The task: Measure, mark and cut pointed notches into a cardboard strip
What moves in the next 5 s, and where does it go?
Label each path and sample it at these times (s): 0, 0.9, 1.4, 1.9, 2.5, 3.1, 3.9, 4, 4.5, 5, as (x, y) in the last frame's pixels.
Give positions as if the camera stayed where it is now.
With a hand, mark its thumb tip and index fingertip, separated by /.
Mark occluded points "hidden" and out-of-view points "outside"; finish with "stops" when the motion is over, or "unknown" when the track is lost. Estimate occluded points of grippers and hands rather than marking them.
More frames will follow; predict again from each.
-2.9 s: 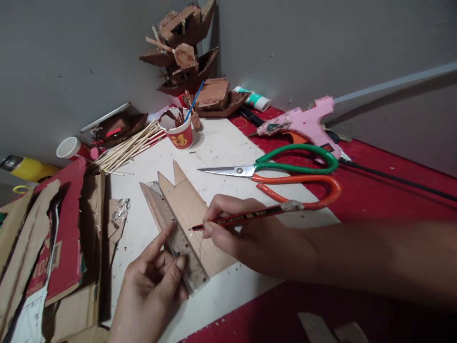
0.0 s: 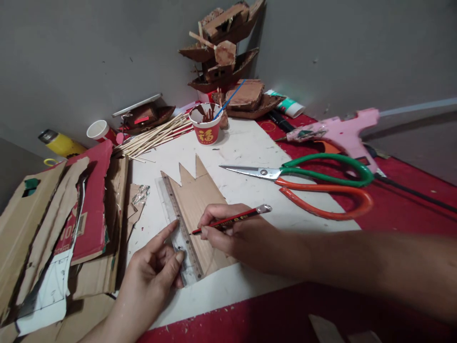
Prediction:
clear plastic ruler: (178, 227) (178, 225) (175, 226) (178, 228) (217, 214) (216, 205) stops
red and black pencil: (230, 220) (234, 221) (230, 224) (275, 189) (306, 198) (306, 200) (297, 203) (297, 203) (286, 206) (284, 208)
left hand: (185, 249)/(176, 222) (186, 249)/(176, 222) (186, 249)/(177, 221) (187, 252)/(174, 223) (234, 236)/(223, 223) (231, 234)/(224, 222) (233, 229)/(224, 227) (235, 229)/(224, 229) (235, 231)/(219, 239) (229, 229)/(215, 238)
right hand: (205, 231)/(206, 238) (208, 233)/(210, 238) (208, 234)/(209, 240) (226, 209)/(224, 210) (258, 210)/(255, 206) (262, 210)/(256, 210) (256, 210)/(252, 212) (257, 209)/(252, 210) (254, 212)/(244, 215) (254, 212)/(244, 216)

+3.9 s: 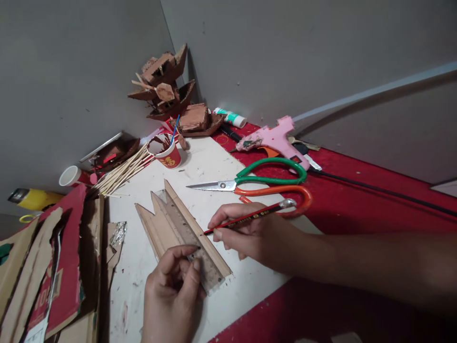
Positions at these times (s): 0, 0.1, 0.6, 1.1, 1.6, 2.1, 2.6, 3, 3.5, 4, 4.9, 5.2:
clear plastic ruler: (185, 237) (185, 237) (185, 236) (185, 236) (186, 236) (185, 236) (185, 237) (185, 237) (144, 234) (214, 294) (201, 247) (204, 259)
red and black pencil: (247, 218) (247, 218) (242, 221) (240, 224) (241, 223) (240, 225) (242, 229) (247, 227) (301, 260) (243, 261) (255, 251) (244, 264)
left hand: (200, 256)/(196, 254) (202, 257)/(197, 256) (202, 258)/(193, 269) (198, 257)/(190, 268) (199, 255)/(191, 269) (200, 258)/(191, 270) (201, 257)/(192, 269) (199, 258)/(188, 270) (157, 274)/(153, 268) (174, 299)/(197, 298) (169, 302)/(181, 295) (247, 325)/(221, 274)
right hand: (216, 233)/(213, 235) (216, 231)/(213, 233) (216, 233)/(209, 239) (216, 234)/(209, 240) (215, 235)/(214, 243) (216, 236)/(216, 244) (216, 238)/(218, 248) (215, 236)/(216, 245) (240, 241)/(214, 234) (232, 278)/(207, 269) (222, 250)/(210, 231) (217, 272)/(207, 254)

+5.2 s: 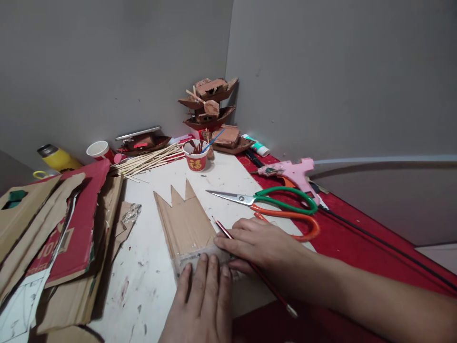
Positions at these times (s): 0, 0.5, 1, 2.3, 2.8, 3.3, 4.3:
red and black pencil: (253, 266) (267, 255) (263, 254) (262, 258) (261, 256) (261, 256) (260, 251)
left hand: (243, 323)/(227, 271) (218, 298)/(221, 269) (228, 301)/(219, 270) (215, 294)/(218, 272) unknown
right hand: (226, 267)/(216, 251) (242, 251)/(230, 245) (236, 246)/(225, 243) (239, 245)/(224, 246) (237, 240)/(228, 244) (239, 238)/(228, 243) (240, 239)/(226, 237)

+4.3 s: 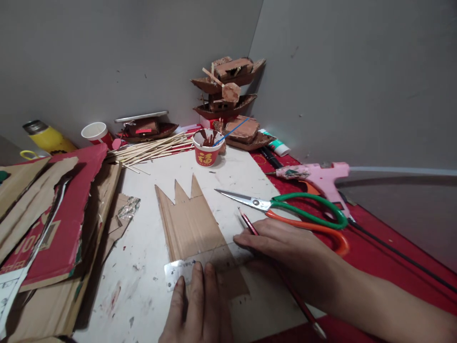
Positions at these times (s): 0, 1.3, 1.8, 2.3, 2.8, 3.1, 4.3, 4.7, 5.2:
red and black pencil: (278, 268) (338, 268) (201, 234) (192, 231) (192, 236) (208, 231) (244, 220) (248, 220) (282, 295)
left hand: (214, 310)/(221, 276) (239, 320)/(225, 276) (238, 318)/(226, 277) (246, 329)/(228, 277) (246, 329)/(229, 276) (246, 329)/(227, 277) (246, 328)/(225, 277) (247, 330)/(225, 277) (181, 236)/(177, 215)
right hand: (253, 249)/(236, 246) (257, 252)/(234, 238) (174, 254)/(178, 267) (170, 251)/(177, 264) (176, 255)/(195, 266) (194, 247)/(211, 262) (222, 237)/(242, 252) (226, 235)/(248, 250) (256, 284)/(243, 277)

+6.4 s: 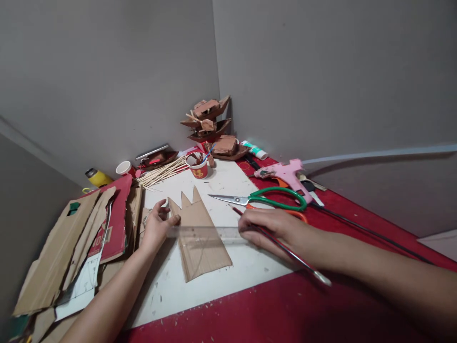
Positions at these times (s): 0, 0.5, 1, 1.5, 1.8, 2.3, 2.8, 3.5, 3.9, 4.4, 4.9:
clear plastic ruler: (207, 233) (213, 205) (215, 203) (224, 194) (227, 196) (222, 214) (199, 225) (208, 238) (209, 245) (209, 242) (200, 237)
red and black pencil: (276, 242) (280, 224) (274, 220) (290, 217) (292, 215) (279, 221) (252, 232) (257, 243) (250, 261) stops
cardboard strip with pointed notches: (197, 235) (191, 230) (178, 234) (190, 237) (210, 259) (226, 265) (217, 277) (220, 276) stops
left hand: (175, 209)/(169, 201) (173, 193)/(168, 191) (163, 188)/(159, 187) (140, 253)/(142, 248) outside (201, 260)/(193, 246) (200, 290)/(199, 271) (191, 273)/(194, 250) (217, 286)/(208, 244) (213, 275)/(205, 237) (198, 247)/(196, 220)
right hand: (242, 230)/(249, 242) (250, 215)/(250, 222) (248, 213)/(250, 220) (258, 207)/(257, 213) (254, 207)/(254, 212) (244, 220)/(253, 225) (221, 231)/(226, 236) (226, 238)/(221, 238) (235, 270)/(223, 255) (246, 275)/(225, 260) (246, 274)/(227, 264)

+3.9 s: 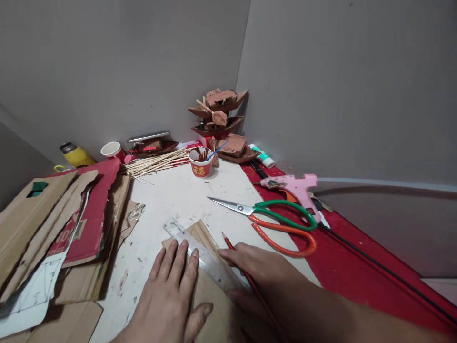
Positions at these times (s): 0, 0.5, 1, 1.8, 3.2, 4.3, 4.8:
clear plastic ruler: (203, 255) (203, 252) (192, 244) (178, 230) stops
red and black pencil: (251, 284) (249, 283) (247, 283) (269, 264) (252, 206) (215, 222) (216, 221)
left hand: (205, 305)/(201, 254) (203, 291)/(199, 245) (188, 256)/(189, 223) (175, 236)/(170, 244) (167, 230)/(177, 222) stops
right hand: (232, 292)/(219, 271) (244, 299)/(222, 279) (244, 298)/(224, 283) (239, 252)/(228, 227) (206, 212)/(204, 217) (188, 231)/(191, 236) (189, 230)/(192, 237)

